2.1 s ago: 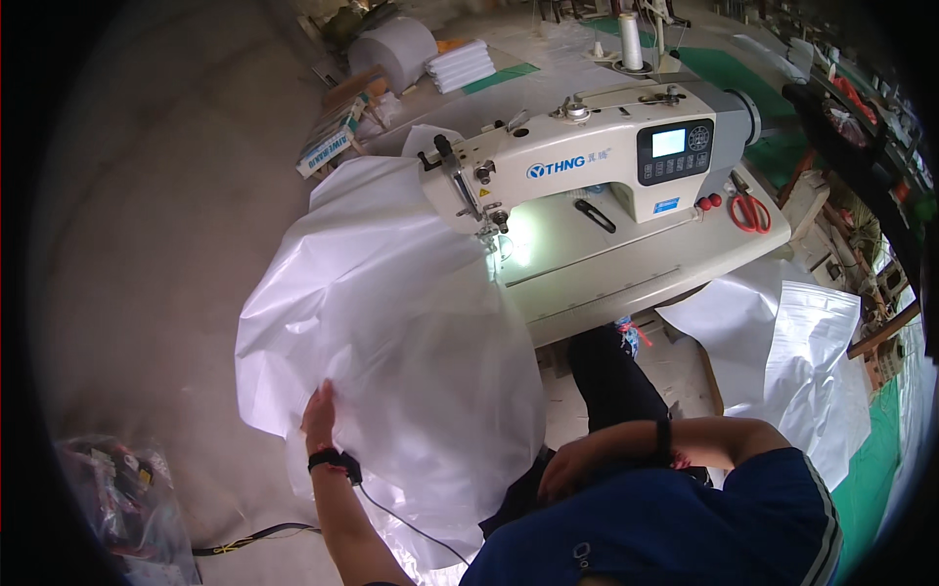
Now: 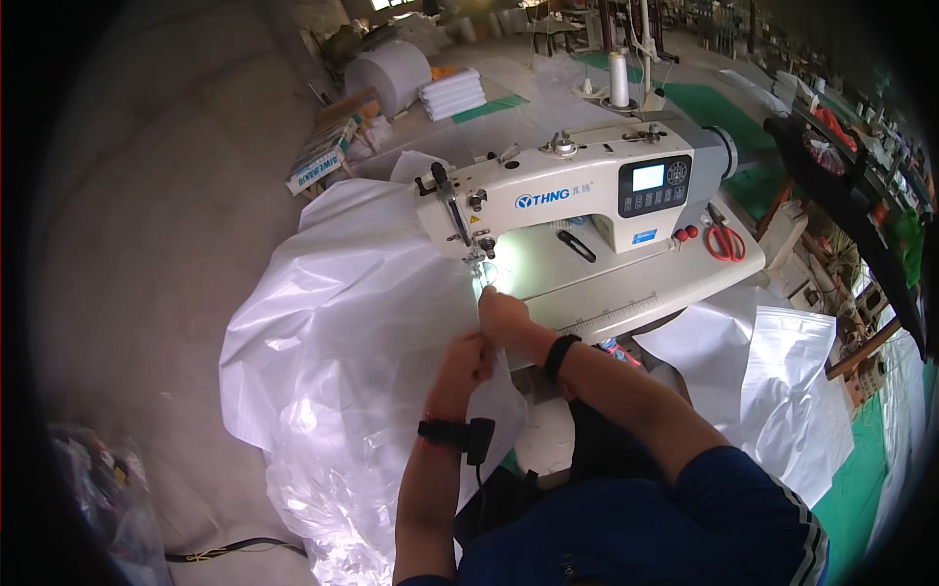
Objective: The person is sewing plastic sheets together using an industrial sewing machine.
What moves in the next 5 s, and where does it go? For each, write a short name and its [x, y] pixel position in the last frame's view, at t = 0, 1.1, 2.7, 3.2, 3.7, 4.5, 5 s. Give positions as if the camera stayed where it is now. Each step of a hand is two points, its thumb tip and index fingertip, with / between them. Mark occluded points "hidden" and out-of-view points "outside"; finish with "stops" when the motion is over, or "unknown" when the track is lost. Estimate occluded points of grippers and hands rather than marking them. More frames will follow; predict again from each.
large white plastic sheeting: [367, 352] [369, 336] [355, 347] [372, 387] [352, 328] [358, 360] [353, 366]
left hand: [491, 337]/[494, 344] [350, 335]/[334, 308] [447, 356]/[437, 340] [328, 396]/[312, 385] [346, 339]/[340, 325] [342, 321]/[343, 312] [406, 393]/[381, 374]
right hand: [485, 313]/[493, 304] [488, 307]/[488, 290] [524, 399]/[525, 410] [503, 391]/[495, 394] [418, 396]/[417, 395] [555, 184]/[535, 225] [471, 437]/[481, 438]

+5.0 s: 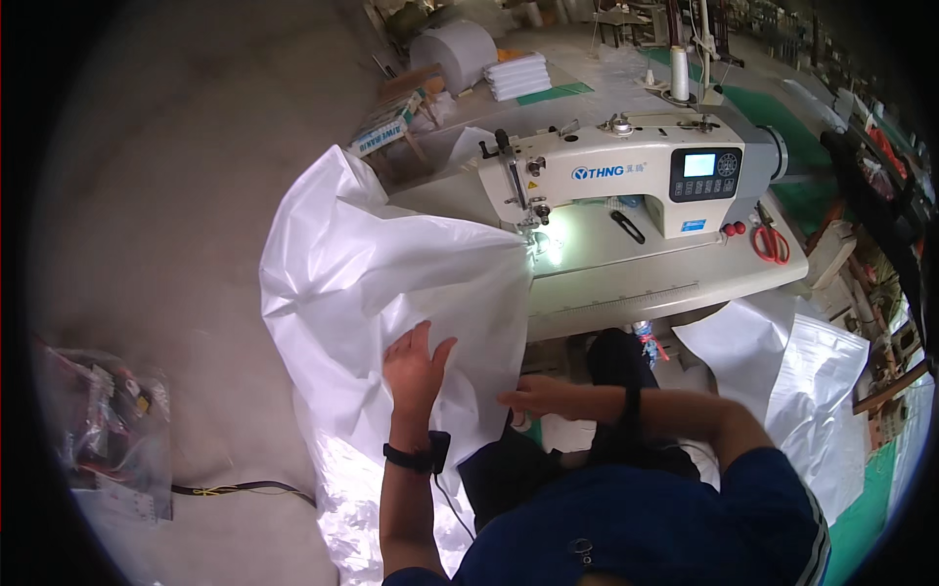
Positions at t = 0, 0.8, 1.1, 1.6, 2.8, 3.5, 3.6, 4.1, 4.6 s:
large white plastic sheeting: [399, 315] [409, 308] [397, 307] [396, 298] [425, 330] [427, 319] [426, 318] [413, 320] [414, 319]
left hand: [446, 346]/[425, 325] [441, 394]/[437, 394] [416, 347]/[409, 343] [398, 335]/[391, 325] [505, 403]/[500, 404] [420, 375]/[428, 354] [454, 391]/[466, 381] [539, 372]/[532, 364] [560, 368]/[552, 368]
right hand: [502, 398]/[512, 403] [486, 389]/[482, 392] [509, 450]/[519, 440] [447, 454]/[443, 457] [539, 377]/[539, 375] [530, 384]/[520, 390] [525, 388]/[514, 392] [539, 427]/[538, 422] [535, 257]/[540, 254]

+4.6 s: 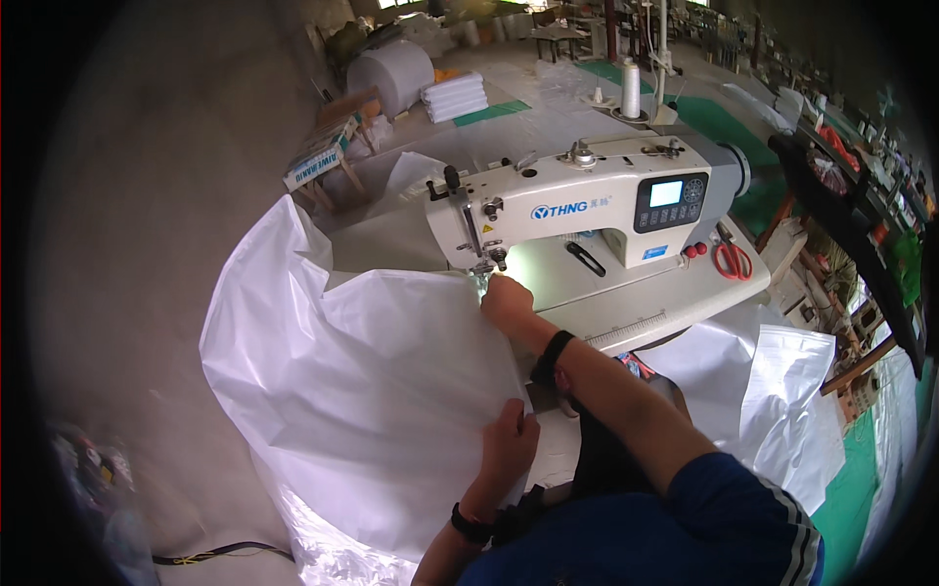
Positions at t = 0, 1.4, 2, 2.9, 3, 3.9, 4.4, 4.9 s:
large white plastic sheeting: [367, 378] [362, 384] [364, 385] [360, 367] [357, 365] [342, 332] [335, 328] [363, 369]
left hand: [530, 417]/[522, 417] [516, 426]/[506, 434] [527, 418]/[518, 423] [387, 405]/[368, 390] [365, 408]/[344, 393] [331, 394]/[321, 376] [316, 363]/[313, 349] [314, 376]/[310, 367]
right hand: [488, 297]/[493, 293] [487, 441]/[482, 433] [497, 349]/[500, 331] [511, 375]/[504, 372] [508, 388]/[499, 389] [383, 344]/[383, 334] [417, 504]/[403, 469] [516, 509]/[514, 509]

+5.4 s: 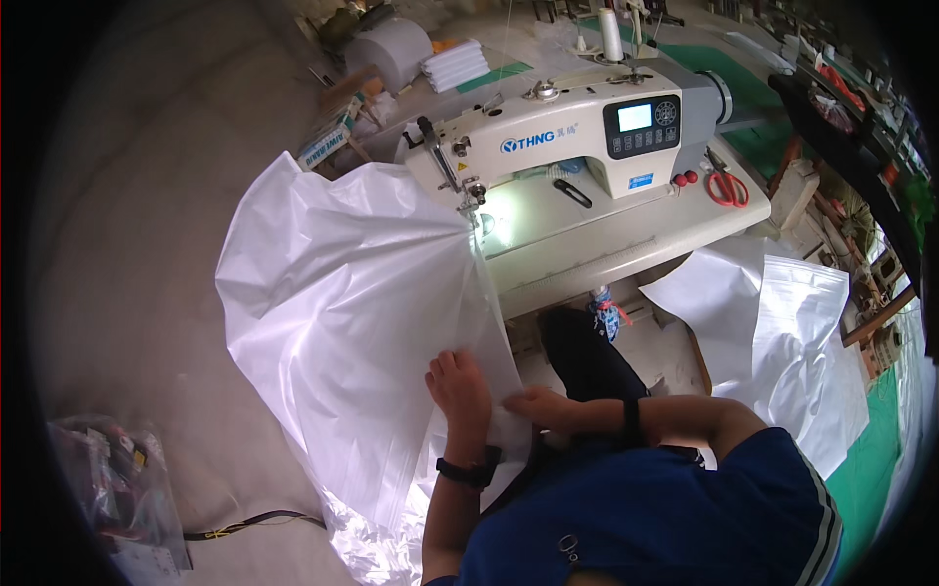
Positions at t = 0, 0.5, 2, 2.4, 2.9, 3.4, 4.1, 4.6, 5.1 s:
large white plastic sheeting: [370, 322] [372, 339] [368, 340] [375, 331] [368, 312] [368, 293] [365, 287] [372, 260] [373, 278]
left hand: [475, 361]/[471, 356] [528, 444]/[515, 431] [499, 424]/[486, 428] [536, 425]/[521, 430] [518, 381]/[509, 388] [486, 351]/[483, 345] [387, 318]/[372, 304] [376, 282]/[367, 263] [360, 274]/[358, 263]
right hand: [509, 403]/[505, 413] [497, 415]/[502, 429] [489, 431]/[487, 423] [492, 277]/[497, 266] [502, 311]/[503, 286] [498, 304]/[501, 275] [497, 265]/[503, 268] [444, 370]/[435, 355] [461, 419]/[443, 406]

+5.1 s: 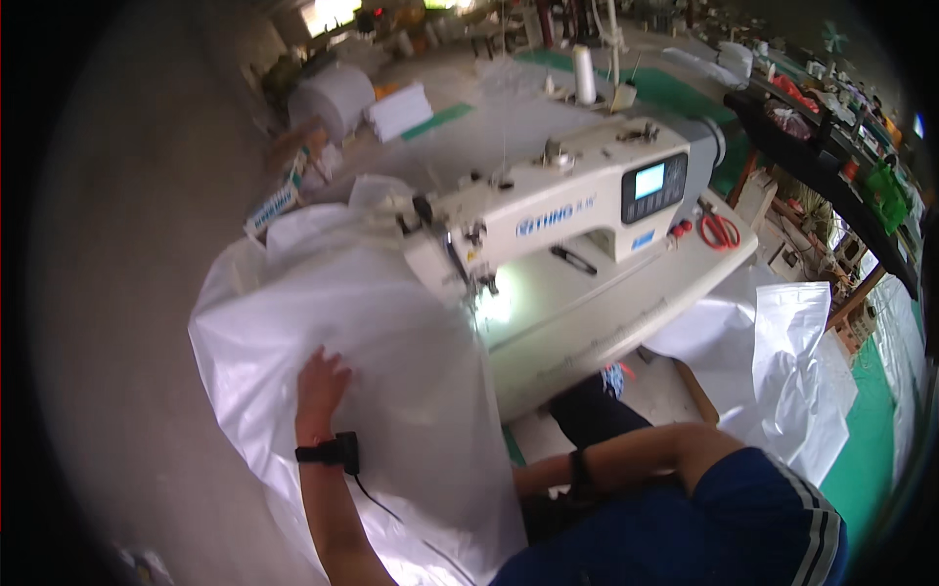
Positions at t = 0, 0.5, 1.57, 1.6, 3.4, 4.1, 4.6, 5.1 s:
large white plastic sheeting: [359, 374] [361, 415] [383, 443] [383, 440] [390, 409] [382, 401] [384, 406] [371, 403]
left hand: [344, 371]/[339, 357] [378, 430]/[363, 413] [506, 508]/[499, 514] [511, 510]/[504, 517] [407, 488]/[391, 471] [519, 455]/[511, 458] [536, 453]/[526, 459] [533, 479]/[523, 490]
right hand: [484, 504]/[459, 494] [524, 565]/[501, 563] [509, 479]/[502, 475] [515, 476]/[505, 473] [524, 431]/[533, 421] [538, 451]/[527, 457] [553, 498]/[554, 494] [512, 510]/[505, 506]

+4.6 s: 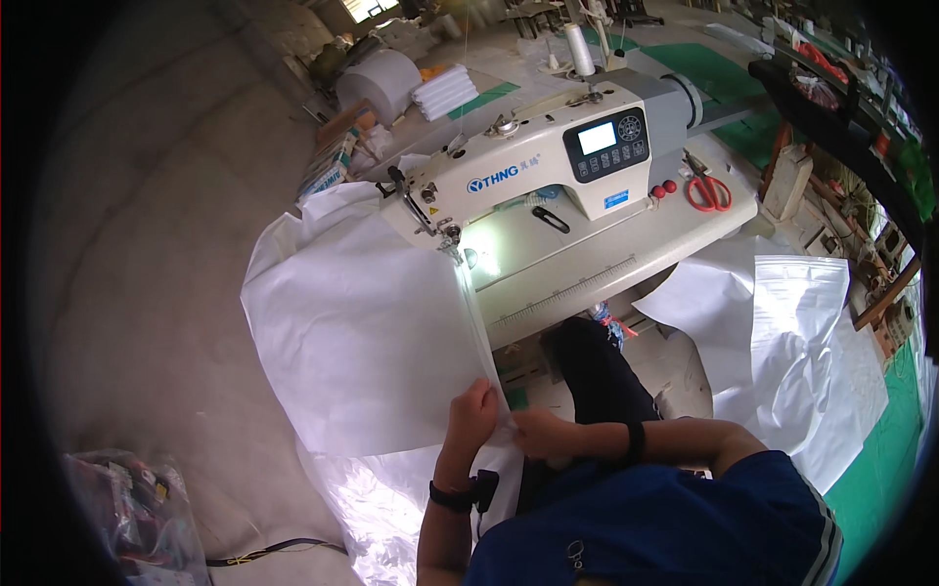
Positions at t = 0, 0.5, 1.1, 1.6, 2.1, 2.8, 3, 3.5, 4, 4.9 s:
large white plastic sheeting: [373, 334] [366, 334] [363, 332] [364, 334] [370, 329] [371, 330] [373, 332] [375, 333] [370, 356] [379, 337]
left hand: [497, 392]/[489, 397] [485, 413]/[478, 423] [516, 419]/[509, 428] [504, 398]/[500, 404] [502, 382]/[505, 385] [368, 351]/[366, 328] [365, 339]/[367, 320] [365, 336]/[366, 319] [368, 378]/[351, 361] [355, 311]/[347, 301]
right hand: [514, 442]/[518, 439] [485, 452]/[481, 449] [474, 291]/[479, 282] [489, 332]/[493, 304] [491, 342]/[493, 313] [482, 312]/[481, 289] [477, 297]/[478, 280] [473, 287]/[479, 282] [501, 388]/[511, 378] [503, 453]/[512, 454]

